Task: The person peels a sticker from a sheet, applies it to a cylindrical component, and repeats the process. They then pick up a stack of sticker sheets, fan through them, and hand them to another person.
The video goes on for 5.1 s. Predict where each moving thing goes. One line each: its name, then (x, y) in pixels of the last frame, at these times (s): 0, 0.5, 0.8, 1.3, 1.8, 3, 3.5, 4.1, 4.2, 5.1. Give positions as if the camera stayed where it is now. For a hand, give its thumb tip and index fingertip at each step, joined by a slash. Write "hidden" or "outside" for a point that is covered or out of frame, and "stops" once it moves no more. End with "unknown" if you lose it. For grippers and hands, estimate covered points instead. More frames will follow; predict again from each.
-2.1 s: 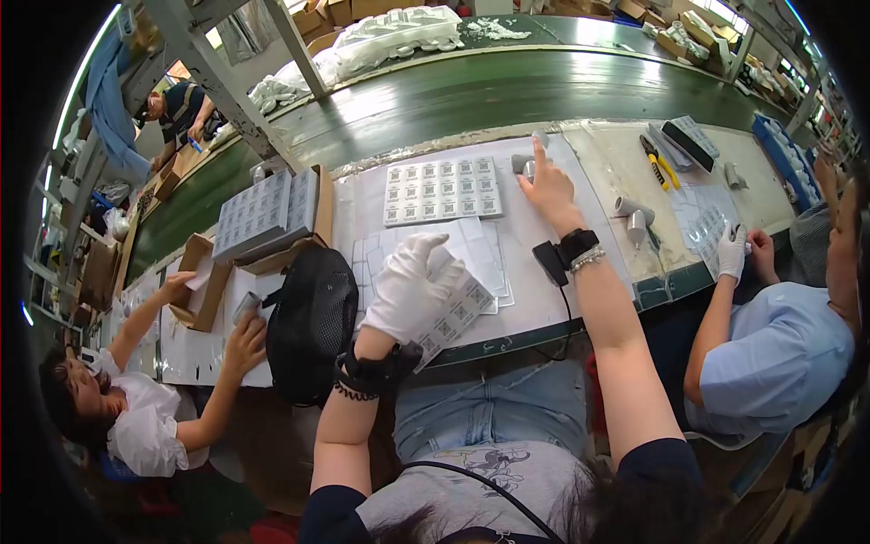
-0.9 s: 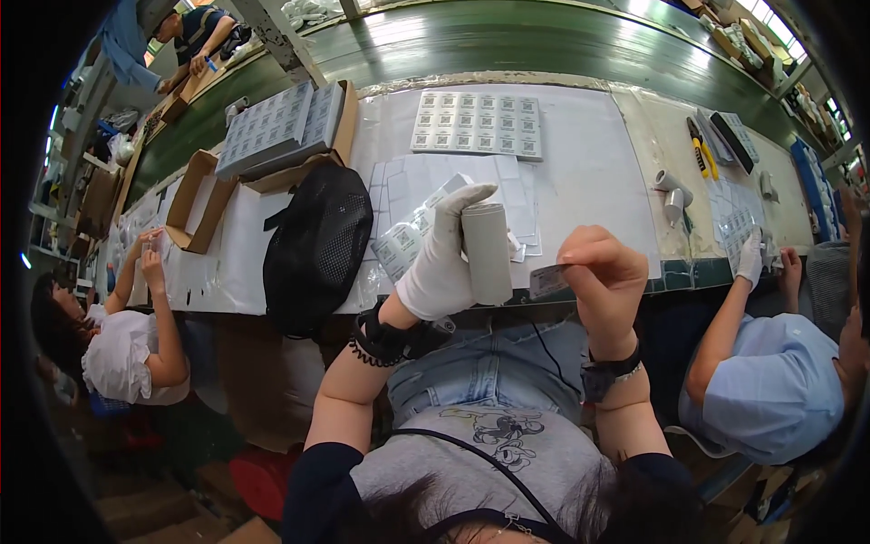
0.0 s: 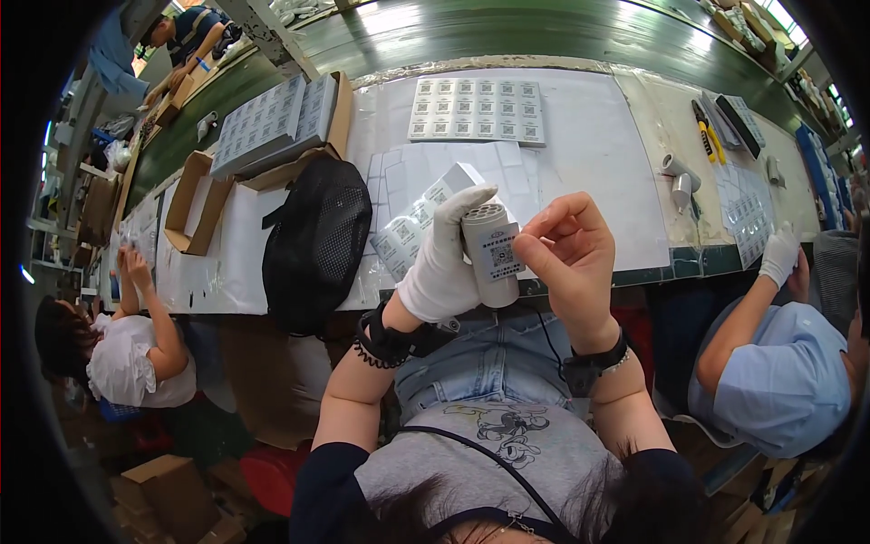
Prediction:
grey cylindrical component: (491, 254) (489, 255) (490, 255) (489, 247) (484, 240) hidden (236, 234) stops
grey cylindrical component: (680, 180) (680, 180) (680, 180) (680, 180) (680, 180) (680, 180) (680, 180) (680, 180) (680, 180) (592, 186)
partly used QR sticker sheet: (420, 226) (420, 226) (420, 226) (420, 226) (420, 226) (452, 241) (468, 260) (474, 249) (473, 237) (477, 196)
QR code sticker: hidden hidden hidden hidden hidden (518, 242) (525, 249) (530, 239) (524, 247) (670, 156)
left hand: (513, 272)/(483, 192) (511, 270)/(482, 193) (513, 270)/(482, 194) (514, 261)/(478, 185) (496, 248)/(477, 181) (244, 217)/(209, 196) (447, 194)/(438, 204) (461, 174)/(454, 184) (459, 163)/(447, 169) (551, 242)/(541, 199)
right hand: (519, 244)/(544, 220) (516, 245)/(545, 225) (515, 244)/(542, 230) (484, 297)/(523, 207) (462, 313)/(495, 201) (502, 240)/(514, 190) (518, 256)/(522, 224) (532, 249)/(539, 237) (540, 253)/(550, 243) (609, 213)/(661, 168)

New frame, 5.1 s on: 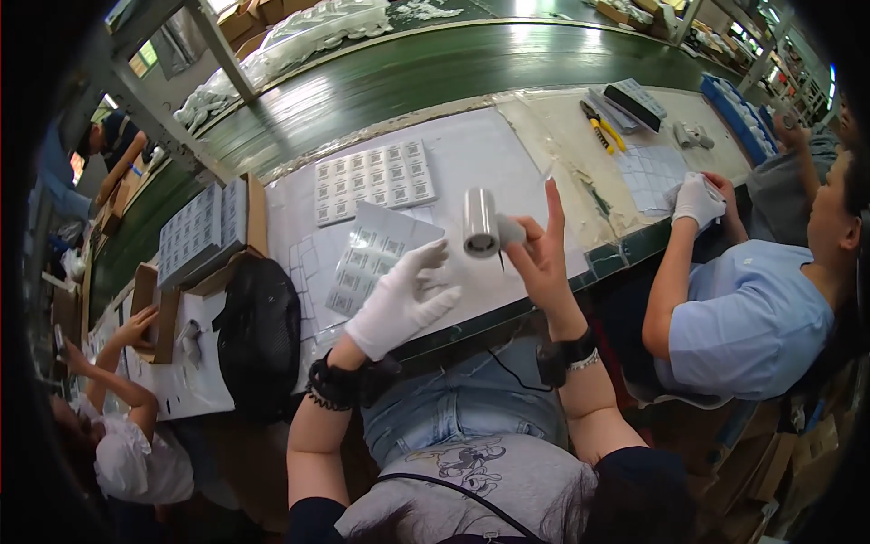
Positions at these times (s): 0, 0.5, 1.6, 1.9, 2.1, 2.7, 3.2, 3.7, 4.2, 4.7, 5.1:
grey cylindrical component: (483, 224) (430, 303) (426, 315) (427, 316) (426, 316) (425, 311) (420, 301) (406, 296) (401, 283) (286, 316) (233, 337)
QR code sticker: (551, 170) (491, 251) (431, 312) (431, 313) (430, 311) (427, 307) (421, 297) (404, 285) hidden hidden hidden
left hand: (455, 289)/(438, 251) (449, 312)/(428, 277) (450, 318)/(421, 284) (451, 317)/(422, 284) (450, 318)/(422, 285) (442, 314)/(419, 282) (433, 296)/(417, 273) (417, 293)/(402, 269) (397, 302)/(387, 286) (298, 325)/(276, 319) (247, 344)/(225, 343)
right hand: (503, 245)/(546, 184) (493, 293)/(509, 246) (446, 299)/(471, 278) (444, 299)/(473, 278) unknown

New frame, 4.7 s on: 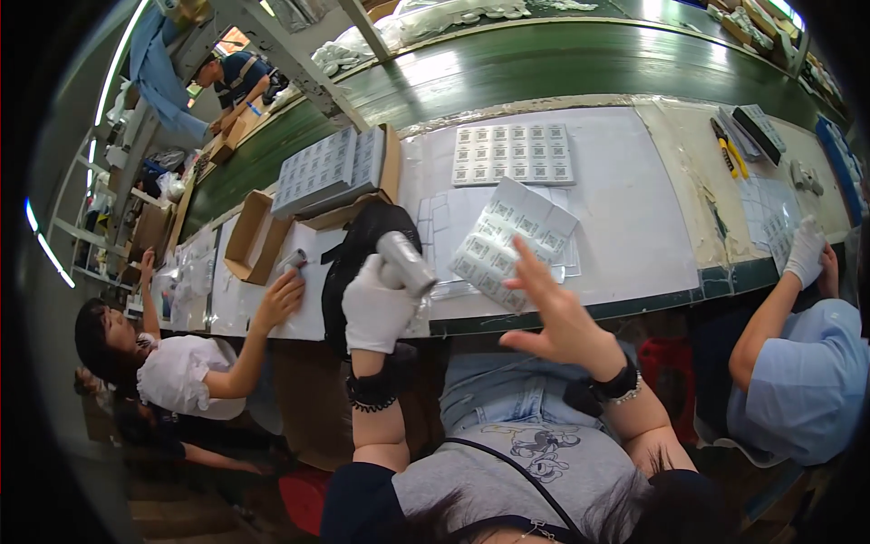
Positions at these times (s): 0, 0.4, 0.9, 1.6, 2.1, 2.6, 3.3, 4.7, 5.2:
grey cylindrical component: (405, 264) (339, 275) (397, 273) (455, 272) (276, 276) (282, 281) (295, 273) stops
partly used QR sticker sheet: (513, 245) (513, 245) (513, 245) (513, 245) (514, 245) (510, 248) (497, 278) (545, 311) (539, 306)
left hand: (415, 275)/(394, 265) (354, 283)/(331, 279) (413, 286)/(388, 273) (458, 296)/(436, 273) (290, 282)/(275, 277) (276, 283)/(269, 280) (501, 273)/(483, 232) (530, 270)/(524, 272) (525, 263)/(521, 268)
right hand: (504, 339)/(511, 260) (569, 240)/(579, 194) (500, 289)/(506, 219) (458, 319)/(458, 262) (562, 262)/(567, 227) (566, 232)/(571, 198) (529, 267)/(530, 231) (569, 273)/(564, 274) (583, 278)/(581, 281)

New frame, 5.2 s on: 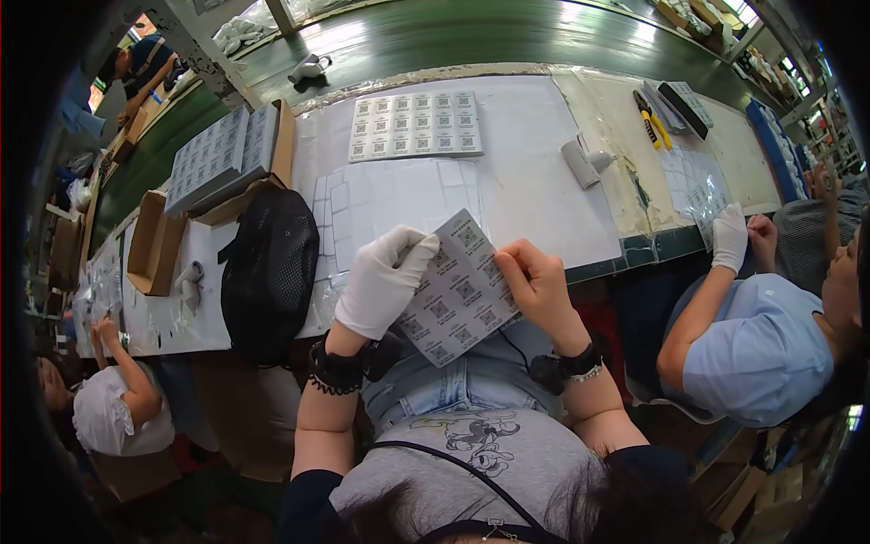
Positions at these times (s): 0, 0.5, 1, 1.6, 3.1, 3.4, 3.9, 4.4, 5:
grey cylindrical component: (583, 163) (583, 163) (583, 163) (583, 163) (504, 331) (462, 292) (445, 294) stops
partly used QR sticker sheet: (453, 288) (459, 296) (461, 295) (443, 240) (437, 211) stops
QR code sticker: hidden (496, 239) (510, 262) hidden (472, 188) (516, 190) (477, 302) (446, 296) (442, 296)
left hand: (433, 243)/(430, 248) (443, 254)/(438, 256) (450, 252)/(446, 254) (433, 198)/(426, 203) (498, 353)/(518, 314) (480, 308)/(482, 282) (457, 311)/(462, 281) (458, 307)/(464, 274) (454, 307)/(462, 273)
right hand: (499, 255)/(496, 258) (492, 249)/(490, 219) (492, 248)/(495, 220) (531, 237)/(544, 222) (528, 310)/(490, 188) (519, 246)/(520, 193) (493, 288)/(494, 278) (463, 290)/(474, 238) (458, 288)/(475, 243)

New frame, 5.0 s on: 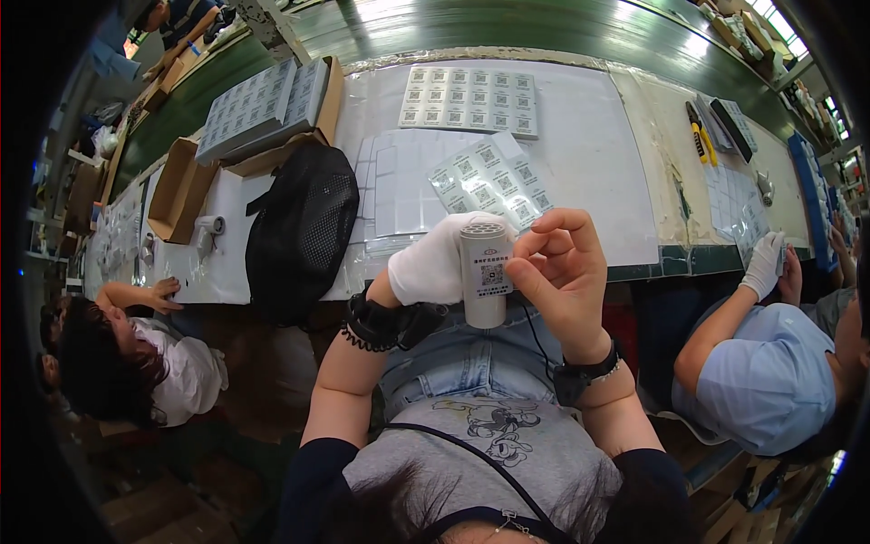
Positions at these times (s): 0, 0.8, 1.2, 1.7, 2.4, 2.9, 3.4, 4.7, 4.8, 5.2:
grey cylindrical component: (484, 275) (486, 272) (492, 260) (486, 249) (220, 233) (231, 242) stops
partly used QR sticker sheet: (491, 186) (491, 186) (491, 186) (491, 186) (491, 186) (491, 186) (476, 209) (463, 188) (464, 190) (472, 186)
QR code sticker: (492, 273) (494, 270) (501, 257) hidden hidden hidden hidden hidden hidden hidden
QR code sticker: hidden hidden hidden hidden hidden hidden hidden (551, 242) (566, 238) (618, 223)
left hand: (496, 287)/(509, 253) (495, 281)/(508, 252) (499, 264)/(513, 229) (490, 266)/(487, 237) (241, 240)/(225, 237) (194, 236)/(181, 227) (442, 180)/(431, 151) (449, 138)/(436, 137) (440, 137)/(428, 120) (467, 201)/(451, 159)
right hand: (509, 267)/(534, 224) (516, 271)/(538, 227) (469, 312)/(515, 211) (458, 323)/(494, 209) (491, 301)/(509, 212) (543, 206)/(571, 159) (528, 222)/(534, 178) (549, 257)/(557, 248) (575, 244)/(587, 228) (621, 229)/(637, 219)

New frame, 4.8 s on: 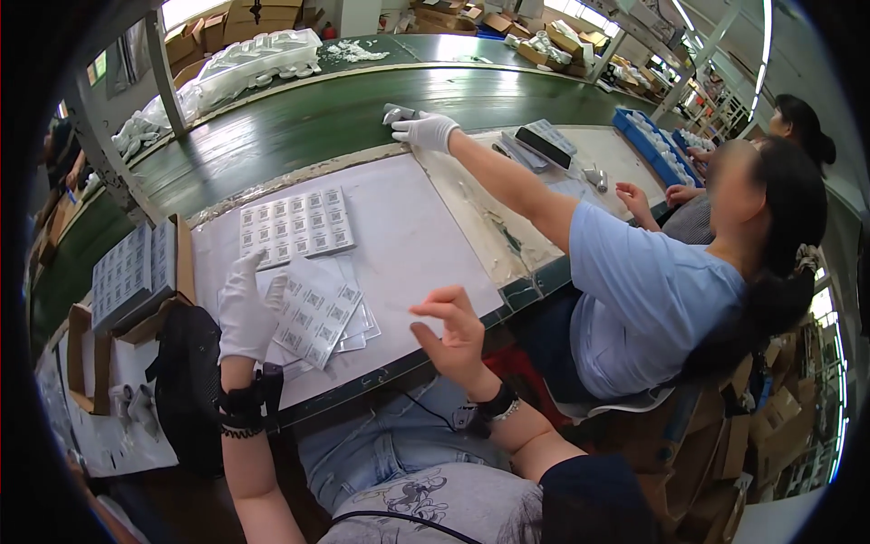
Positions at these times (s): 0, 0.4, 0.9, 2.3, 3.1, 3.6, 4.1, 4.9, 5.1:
grey cylindrical component: hidden hidden hidden hidden hidden hidden hidden (541, 218) (485, 234)
QR code sticker: (397, 327) (441, 294) (488, 259) hidden (617, 219) (613, 213) (607, 211) (556, 178) (517, 170)
left hand: (276, 274)/(263, 262) (309, 326)/(284, 295) (340, 357)/(320, 323) (357, 378)/(351, 343) (356, 380)/(350, 345) (353, 381)/(348, 349) (353, 381)/(348, 350) (361, 373)/(356, 339) (401, 330)/(389, 286)
right hand: (410, 328)/(412, 312) (447, 298)/(454, 284) (490, 276)/(499, 260) unknown

